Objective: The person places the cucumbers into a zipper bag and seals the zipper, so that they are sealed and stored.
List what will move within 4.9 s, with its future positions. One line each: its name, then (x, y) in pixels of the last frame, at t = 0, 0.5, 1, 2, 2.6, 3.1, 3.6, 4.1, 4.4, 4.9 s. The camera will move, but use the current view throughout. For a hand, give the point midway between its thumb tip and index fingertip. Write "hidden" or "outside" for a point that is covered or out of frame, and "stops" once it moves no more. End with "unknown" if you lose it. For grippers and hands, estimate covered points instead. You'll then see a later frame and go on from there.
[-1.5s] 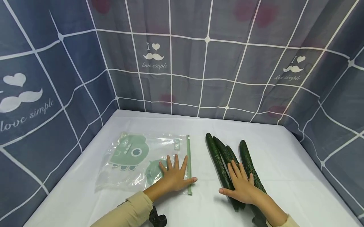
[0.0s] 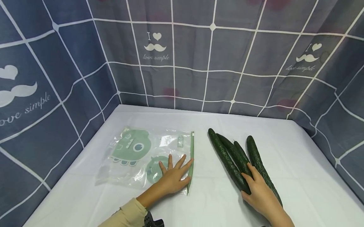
clear zipper bag with green dinosaur print: (148, 158) (148, 156) (147, 157) (147, 152) (157, 152) (156, 156) (152, 157) stops
long dark green cucumber: (229, 162) (233, 155) (237, 154) (238, 155) (225, 158) (206, 150) (188, 141) (178, 138) (174, 135) (173, 142)
right hand: (241, 185) (255, 175) (263, 168) (275, 167) (258, 166) (236, 157) (214, 148) (206, 145) (203, 143) (199, 150)

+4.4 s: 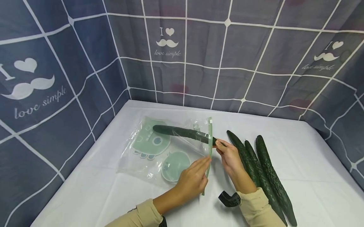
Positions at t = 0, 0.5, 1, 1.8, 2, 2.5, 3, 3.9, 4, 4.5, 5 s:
clear zipper bag with green dinosaur print: (168, 150) (165, 154) (164, 152) (161, 152) stops
long dark green cucumber: (185, 132) (183, 139) (183, 138) (179, 137) (179, 137) (173, 134) (173, 135) (169, 133) stops
left hand: (207, 168) (205, 171) (203, 173) (202, 172) (202, 171) (201, 170) (200, 171) (201, 171) (201, 171) (198, 176) (197, 177)
right hand: (213, 141) (208, 149) (209, 148) (204, 148) (203, 147) (201, 146) (205, 146) (203, 142) (202, 142) (202, 142) (204, 145)

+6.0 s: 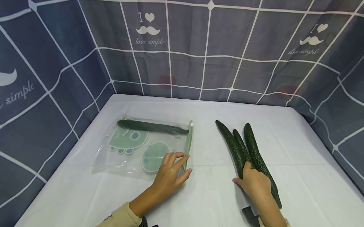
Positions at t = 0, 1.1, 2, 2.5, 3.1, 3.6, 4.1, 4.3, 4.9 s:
long dark green cucumber: (237, 153) (242, 143) (232, 152) (217, 150) (204, 147) (193, 143) (176, 139) (172, 138) (162, 136)
right hand: (242, 174) (261, 156) (258, 160) (243, 156) (229, 152) (217, 146) (201, 142) (197, 141) (186, 141)

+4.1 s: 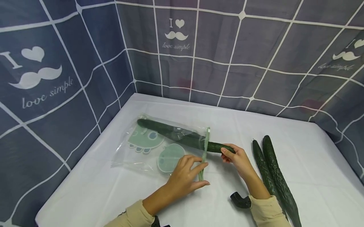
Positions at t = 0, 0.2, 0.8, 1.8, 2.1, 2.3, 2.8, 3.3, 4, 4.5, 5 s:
long dark green cucumber: (196, 143) (192, 142) (182, 139) (186, 140) (185, 140) (183, 140) (180, 139) (175, 137) (169, 137) stops
right hand: (220, 149) (216, 148) (205, 147) (215, 149) (214, 149) (212, 149) (210, 146) (207, 145) (203, 145) (209, 149) (226, 155)

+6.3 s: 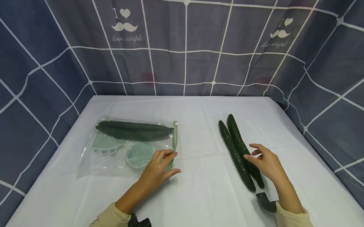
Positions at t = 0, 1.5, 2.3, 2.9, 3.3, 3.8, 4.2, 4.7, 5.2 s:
clear zipper bag with green dinosaur print: (130, 146) (128, 146) (128, 145) (127, 145) stops
long dark green cucumber: (243, 150) (253, 142) (239, 145) (212, 154) (190, 153) (164, 147) (149, 143) (141, 141) (144, 144)
left hand: (177, 165) (176, 164) (176, 164) (175, 163) (175, 163) (173, 160) (172, 159) stops
right hand: (246, 151) (272, 156) (268, 158) (242, 162) (218, 160) (195, 152) (179, 146) (171, 142) (172, 146)

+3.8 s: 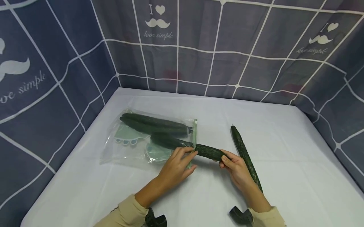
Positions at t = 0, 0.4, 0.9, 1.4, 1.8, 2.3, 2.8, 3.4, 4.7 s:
long dark green cucumber: (189, 147) (174, 141) (165, 138) (167, 141) (167, 145) (167, 146) (161, 144) (155, 142) (152, 142)
right hand: (219, 155) (202, 147) (193, 142) (193, 146) (195, 150) (201, 151) (198, 148) (190, 146) (193, 150)

